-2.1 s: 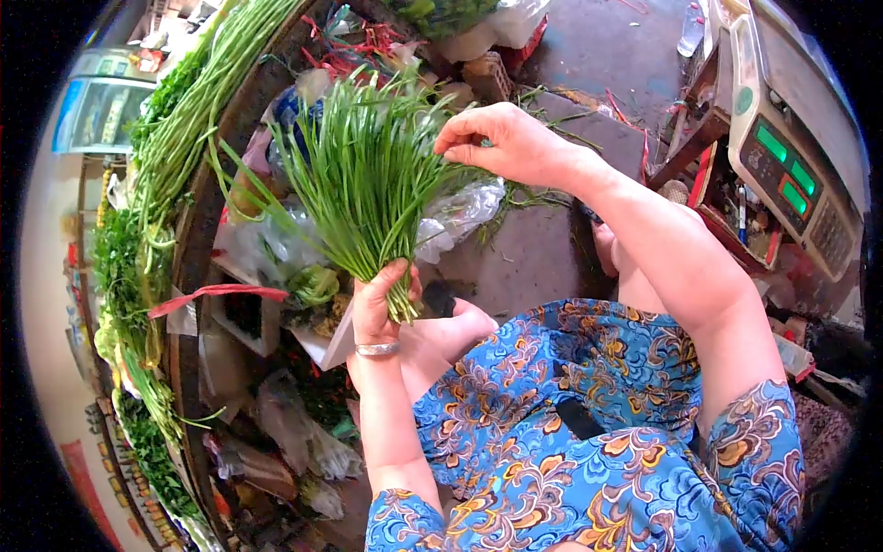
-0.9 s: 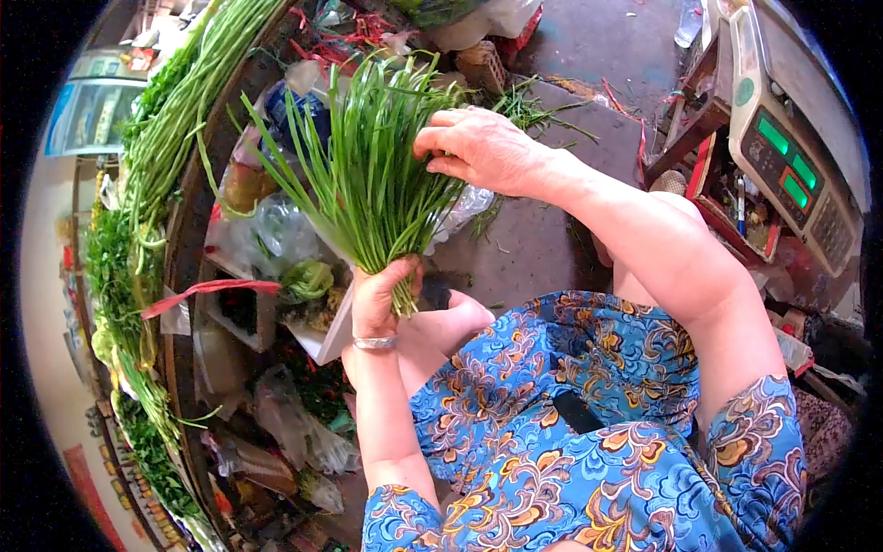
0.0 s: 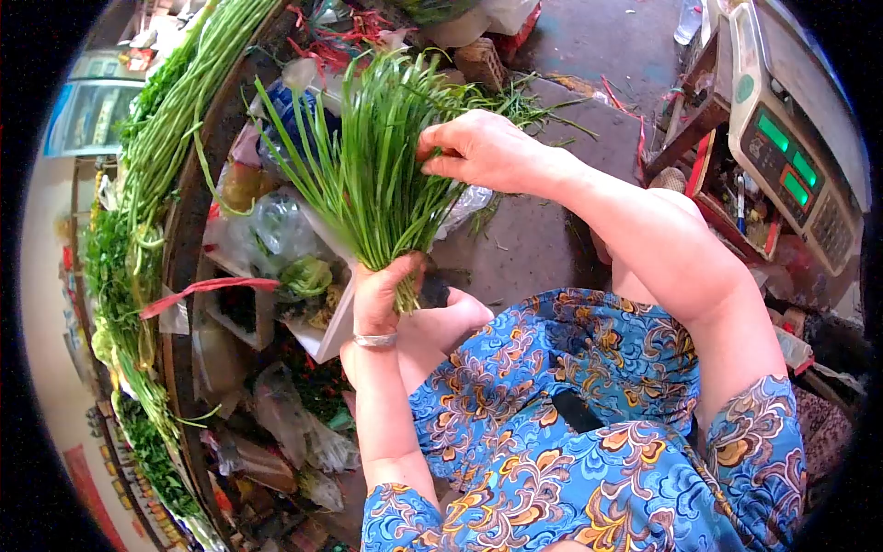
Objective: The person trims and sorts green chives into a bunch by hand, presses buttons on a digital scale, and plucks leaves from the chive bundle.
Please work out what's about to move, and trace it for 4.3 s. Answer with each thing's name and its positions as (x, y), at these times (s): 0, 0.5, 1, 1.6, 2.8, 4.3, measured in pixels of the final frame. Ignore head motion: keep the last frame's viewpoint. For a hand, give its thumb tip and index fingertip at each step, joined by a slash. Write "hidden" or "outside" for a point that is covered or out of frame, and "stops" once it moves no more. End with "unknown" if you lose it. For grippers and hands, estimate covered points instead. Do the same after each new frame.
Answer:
bunch of green chives: (375, 171) (381, 170) (376, 173) (375, 178) (397, 165) (382, 169)
right hand: (432, 167)/(426, 156) (437, 179)/(434, 172) (434, 183)/(435, 175) (476, 62)/(479, 56) (441, 93)/(444, 75) (478, 79)/(474, 73)

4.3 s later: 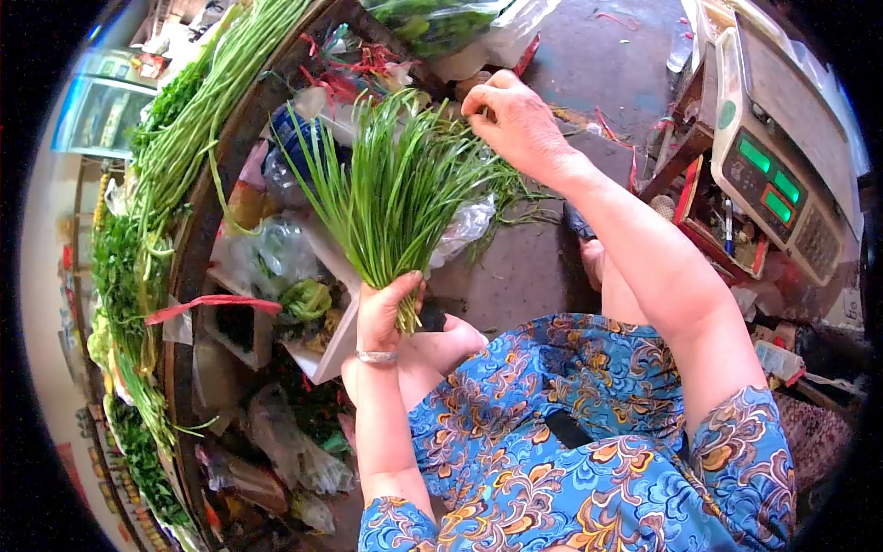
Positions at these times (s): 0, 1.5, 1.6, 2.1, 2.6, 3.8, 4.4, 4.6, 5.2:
bunch of green chives: (386, 199) (373, 203) (375, 203) (396, 193) (379, 198) (381, 199) (391, 192) (378, 205) (368, 202)
left hand: (417, 275)/(413, 265) (408, 275)/(405, 266) (410, 274)/(408, 265) (427, 268)/(423, 258) (413, 265)/(411, 257) (417, 263)/(414, 257) (428, 260)/(424, 250) (414, 256)/(414, 253) (402, 258)/(405, 263)
right hand: (477, 117)/(473, 111) (479, 113)/(480, 106) (463, 135)/(468, 131) (432, 160)/(440, 158) (432, 156)/(428, 154) (449, 176)/(453, 169) (421, 216)/(422, 197) (424, 210)/(427, 203) (464, 146)/(453, 146)

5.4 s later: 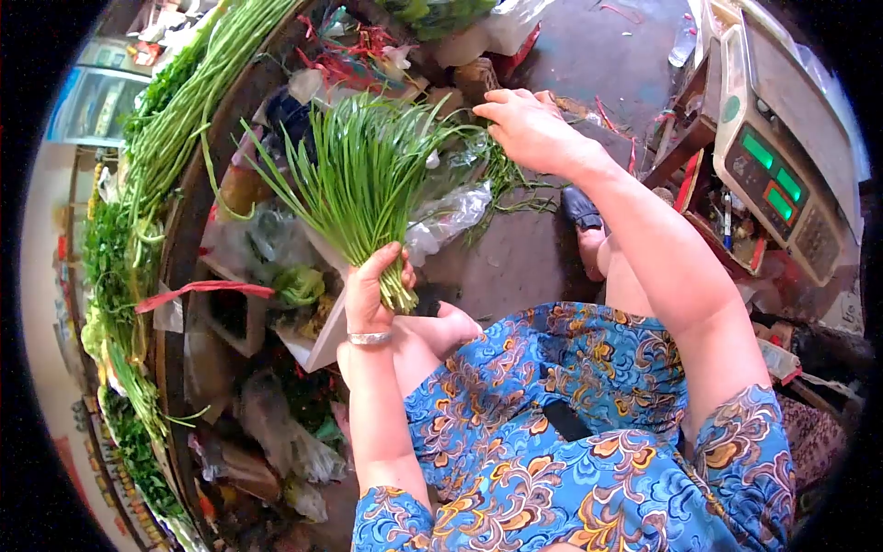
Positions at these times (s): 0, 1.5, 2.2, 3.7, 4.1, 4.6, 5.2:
bunch of green chives: (359, 182) (379, 143) (363, 181) (412, 144) (403, 133) (431, 121) (422, 137)
left hand: (390, 243)/(397, 252) (400, 232)/(403, 235) (397, 214)/(404, 222) (434, 214)/(441, 218) (437, 216)/(442, 211) (463, 213)/(461, 198) (467, 237)/(459, 210)
right hand: (497, 124)/(484, 111) (526, 99)/(533, 103) (795, 291)/(815, 269) (661, 206)/(657, 192) (458, 196)/(477, 207) (457, 163)/(464, 158) (467, 179)/(471, 183)

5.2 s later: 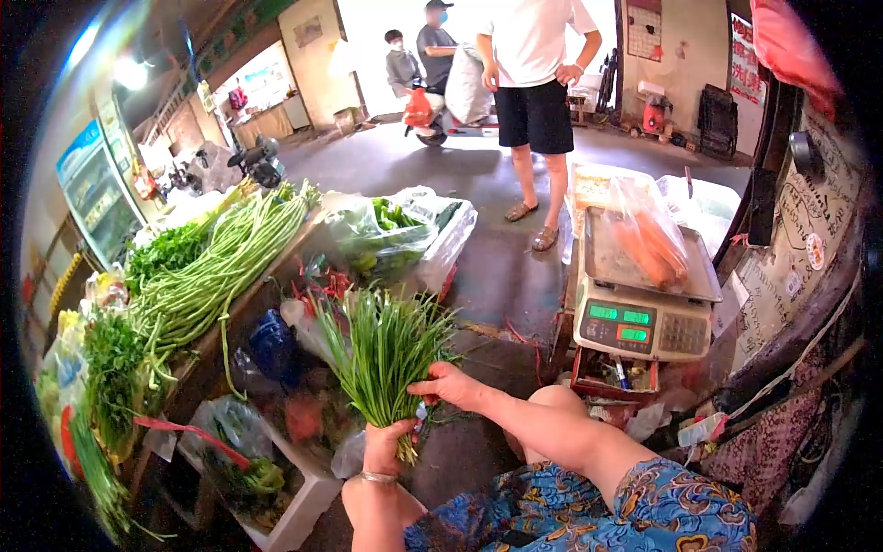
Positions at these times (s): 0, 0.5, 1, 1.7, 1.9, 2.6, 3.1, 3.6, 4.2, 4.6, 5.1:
bunch of green chives: (382, 362) (354, 368) (343, 370) (350, 368) (352, 366) (365, 366) (369, 364) (357, 367) stops
left hand: (412, 420)/(406, 405) (388, 408)/(386, 408) (372, 414)/(373, 419) (374, 416)/(375, 423) (379, 418)/(375, 413) (373, 420)/(375, 432) (383, 419)/(385, 430) (375, 422)/(379, 434) (373, 420)/(380, 427) stops
right hand: (409, 387)/(411, 389) (409, 362)/(412, 367) (452, 308)/(451, 312) (434, 332)/(434, 327) (418, 346)/(420, 333) (429, 356)/(428, 353) (445, 346)/(444, 346) (470, 301)/(463, 301) (426, 344)/(423, 339) (431, 339)/(432, 336) (421, 400)/(403, 398)

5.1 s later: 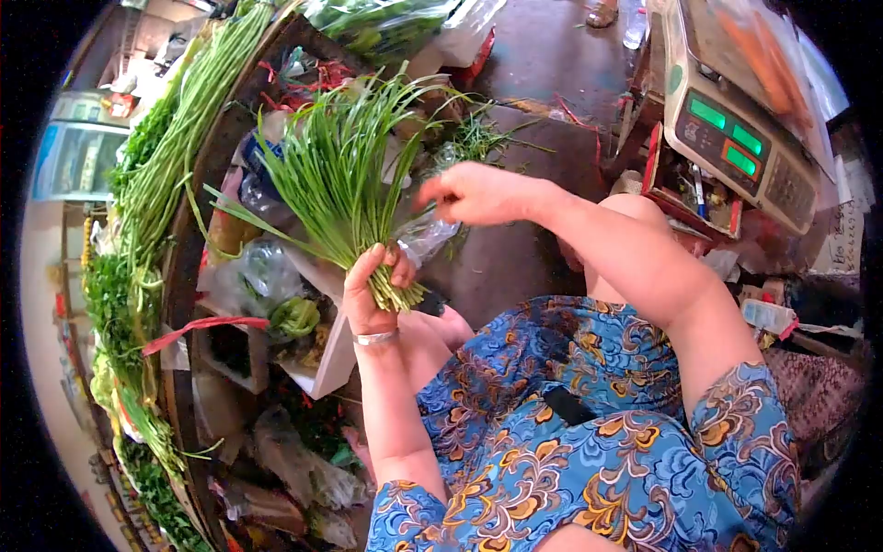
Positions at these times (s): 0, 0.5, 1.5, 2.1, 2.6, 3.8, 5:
bunch of green chives: (345, 179) (365, 179) (385, 177) (379, 186) (394, 175) (351, 200) (332, 206)
left hand: (374, 245)/(386, 259) (401, 240)/(406, 235) (433, 239)/(427, 230) (431, 244)/(421, 226) (441, 229)/(426, 219) (394, 248)/(387, 240) (376, 257)/(377, 243)
right hand: (443, 210)/(418, 209) (411, 229)/(401, 215) (415, 240)/(414, 233) (405, 213)/(408, 218) (408, 236)/(402, 224) (436, 155)/(419, 162) (452, 251)/(425, 204)

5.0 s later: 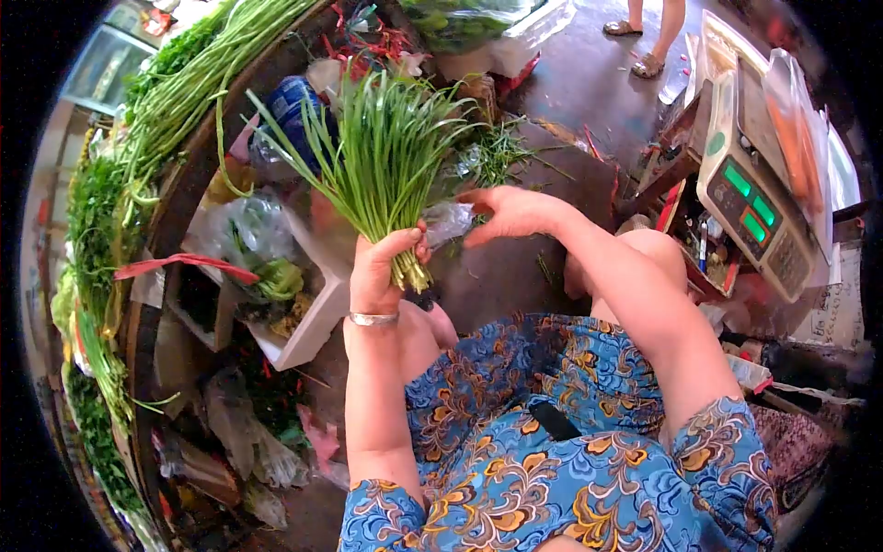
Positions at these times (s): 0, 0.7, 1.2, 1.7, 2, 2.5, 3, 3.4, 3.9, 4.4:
bunch of green chives: (381, 166) (488, 138) (494, 132) (461, 130) (446, 131) (408, 151) (409, 156) (439, 157) (449, 152) (458, 176)
left hand: (414, 230)/(415, 217) (443, 209)/(431, 167) (441, 218)/(377, 168) (481, 235)/(459, 186) (490, 242)/(486, 211) (444, 232)/(439, 222) (436, 249)/(433, 234) (449, 248)/(442, 240) (451, 249)/(445, 240) (444, 249)/(439, 231)
right hand: (480, 246)/(461, 194) (446, 163)/(438, 166) (466, 156)/(458, 151) (445, 186)/(426, 171) (436, 208)/(418, 183) (440, 209)/(432, 202) (488, 173)/(488, 181) (505, 121)/(497, 110) (502, 132)/(502, 131) (496, 132)/(487, 103)

